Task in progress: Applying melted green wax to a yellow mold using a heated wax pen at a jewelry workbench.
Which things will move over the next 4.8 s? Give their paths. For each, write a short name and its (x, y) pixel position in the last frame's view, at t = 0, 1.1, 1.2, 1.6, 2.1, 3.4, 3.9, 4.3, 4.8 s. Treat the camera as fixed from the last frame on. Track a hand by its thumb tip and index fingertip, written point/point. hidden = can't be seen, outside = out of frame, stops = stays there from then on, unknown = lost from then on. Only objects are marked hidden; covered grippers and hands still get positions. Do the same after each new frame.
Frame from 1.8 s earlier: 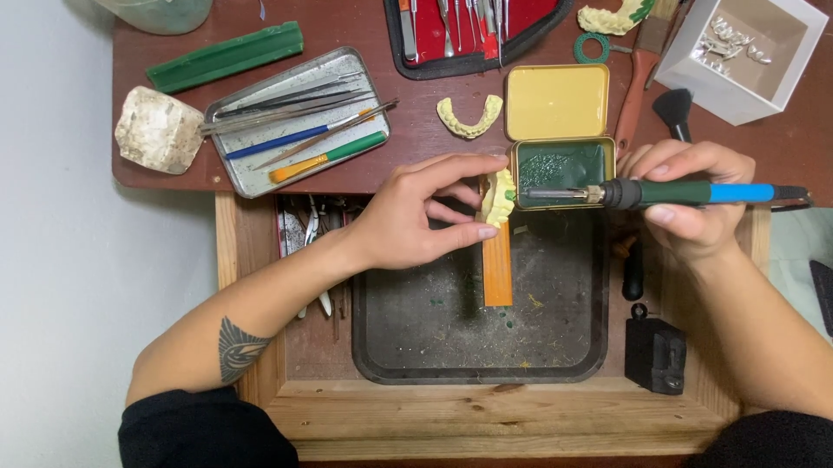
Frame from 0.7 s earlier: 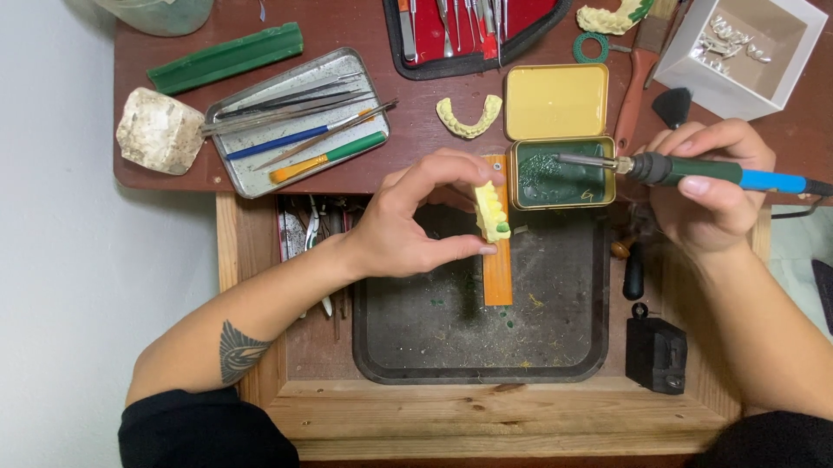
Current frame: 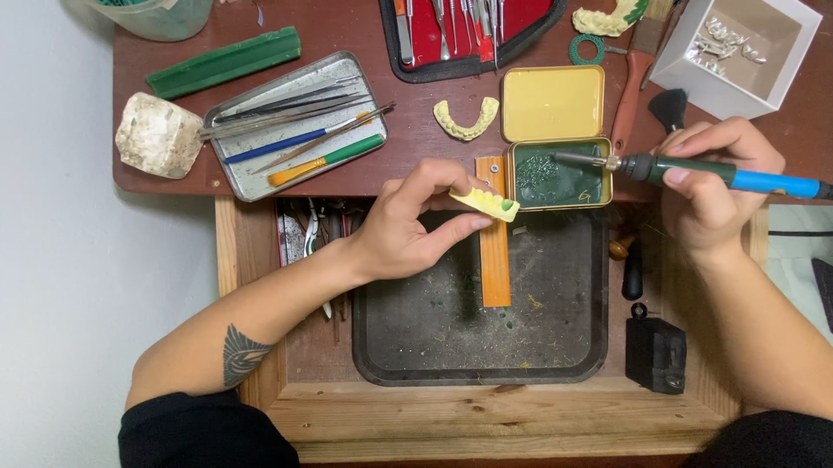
blue and green heated wax pen: (700, 173) (701, 171) (701, 171) (701, 172) (701, 172) (679, 190) stops
left hand: (483, 225)/(469, 191) (480, 222)/(470, 198) (480, 221)/(469, 205) (482, 221)/(471, 208) (482, 227)/(483, 204) stops
right hand: (672, 174)/(684, 156) (677, 173)/(686, 157) (676, 172)/(686, 158) (677, 172)/(688, 157) (674, 172)/(685, 157) (662, 208)/(655, 175) stops

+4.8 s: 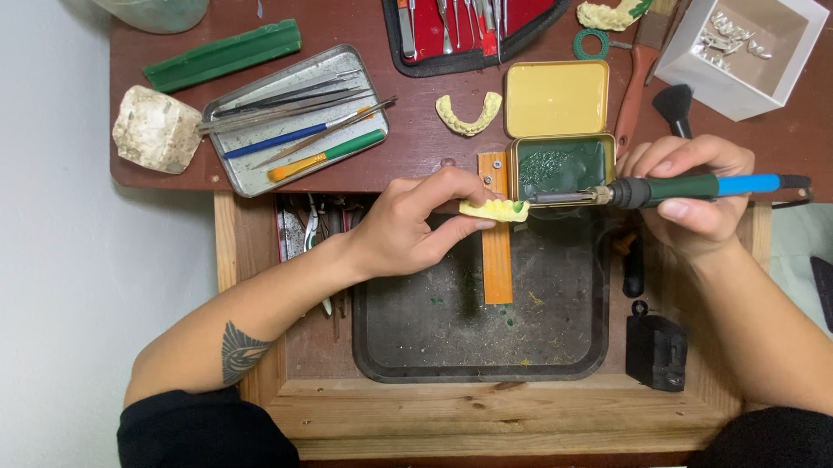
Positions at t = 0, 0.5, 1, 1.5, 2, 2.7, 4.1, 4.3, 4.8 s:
yellow dental mold with green wax spot: (496, 211) (496, 210) (496, 211) (482, 185) (494, 202) (500, 211) stops
blue and green heated wax pen: (685, 189) (685, 189) (685, 188) (725, 167) (712, 173) stops
left hand: (485, 220)/(488, 199) (486, 220)/(486, 199) (486, 222)/(486, 201) (468, 192)/(474, 166) (483, 217)/(483, 190) (489, 227)/(488, 203) (494, 231)/(489, 212) stops
right hand: (665, 207)/(660, 174) (667, 207)/(660, 173) (664, 205)/(661, 172) (703, 174)/(707, 150) (690, 175)/(696, 156) (683, 170)/(691, 154) (688, 168)/(699, 153) stops

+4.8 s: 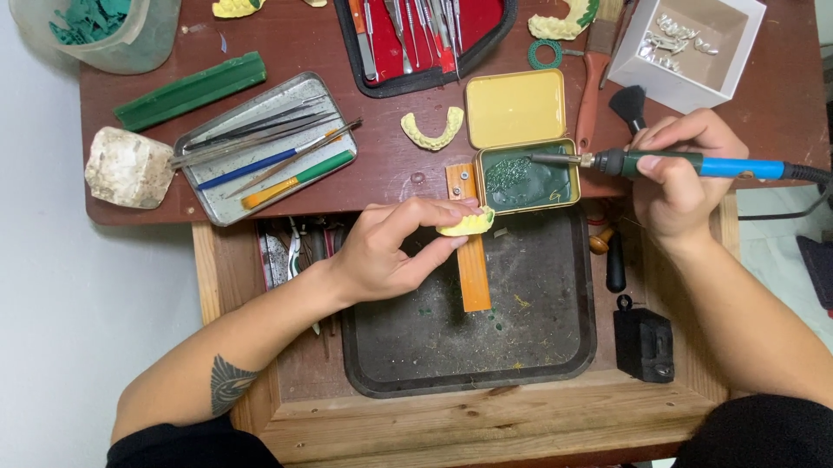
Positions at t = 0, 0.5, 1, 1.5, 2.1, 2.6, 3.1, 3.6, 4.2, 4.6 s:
blue and green heated wax pen: (668, 164) (670, 165) (680, 169) (675, 169) (673, 167) (679, 175) (645, 187) stops
right hand: (648, 165)/(657, 152) (649, 163)/(659, 152) (662, 165)/(667, 155) (653, 167)/(663, 154) (654, 164)/(662, 151) (662, 172)/(663, 155) (629, 203)/(624, 173) stops

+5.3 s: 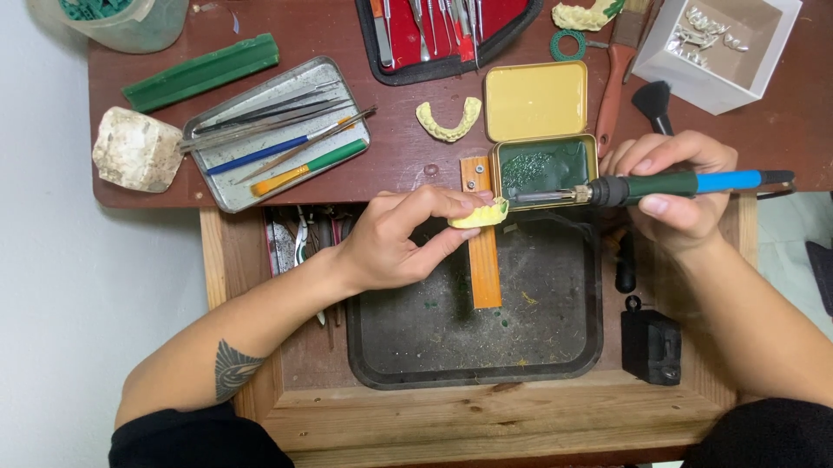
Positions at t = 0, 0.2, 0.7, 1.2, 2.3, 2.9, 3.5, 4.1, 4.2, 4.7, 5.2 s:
yellow dental mold with green wax spot: (482, 216) (482, 215) (481, 216) (481, 215) (454, 180) (476, 192) (484, 200) stops
blue and green heated wax pen: (664, 186) (663, 186) (662, 187) (666, 186) (680, 172) (681, 172) (671, 166) stops
left hand: (471, 232)/(462, 217) (471, 232)/(462, 217) (472, 231)/(463, 216) (471, 232)/(462, 217) (457, 212)/(438, 154) (471, 223)/(463, 151) (472, 227)/(482, 177) (479, 237)/(481, 174) (479, 235)/(481, 170) stops
right hand: (646, 200)/(642, 172) (644, 203)/(642, 172) (643, 204)/(642, 173) (648, 201)/(644, 170) (659, 172)/(662, 153) (659, 169)/(665, 154) (644, 162)/(653, 152) (647, 162)/(653, 152) stops

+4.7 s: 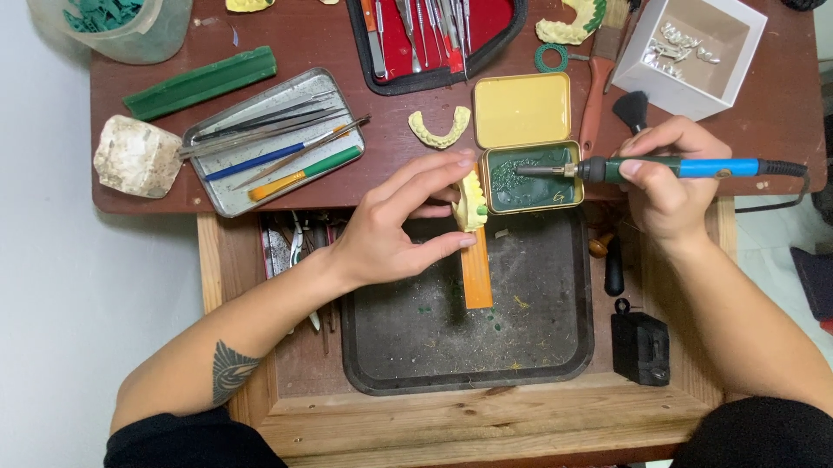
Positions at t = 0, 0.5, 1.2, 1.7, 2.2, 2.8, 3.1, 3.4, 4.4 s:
blue and green heated wax pen: (651, 169) (653, 170) (654, 169) (651, 169) (663, 170) (647, 185) (639, 189) stops
right hand: (628, 163)/(635, 156) (631, 165)/(638, 156) (632, 164)/(639, 156) (630, 161)/(635, 154) (644, 163)/(646, 155) (631, 200)/(624, 171) (624, 206)/(618, 175) (621, 207)/(617, 176) (617, 209)/(615, 176)

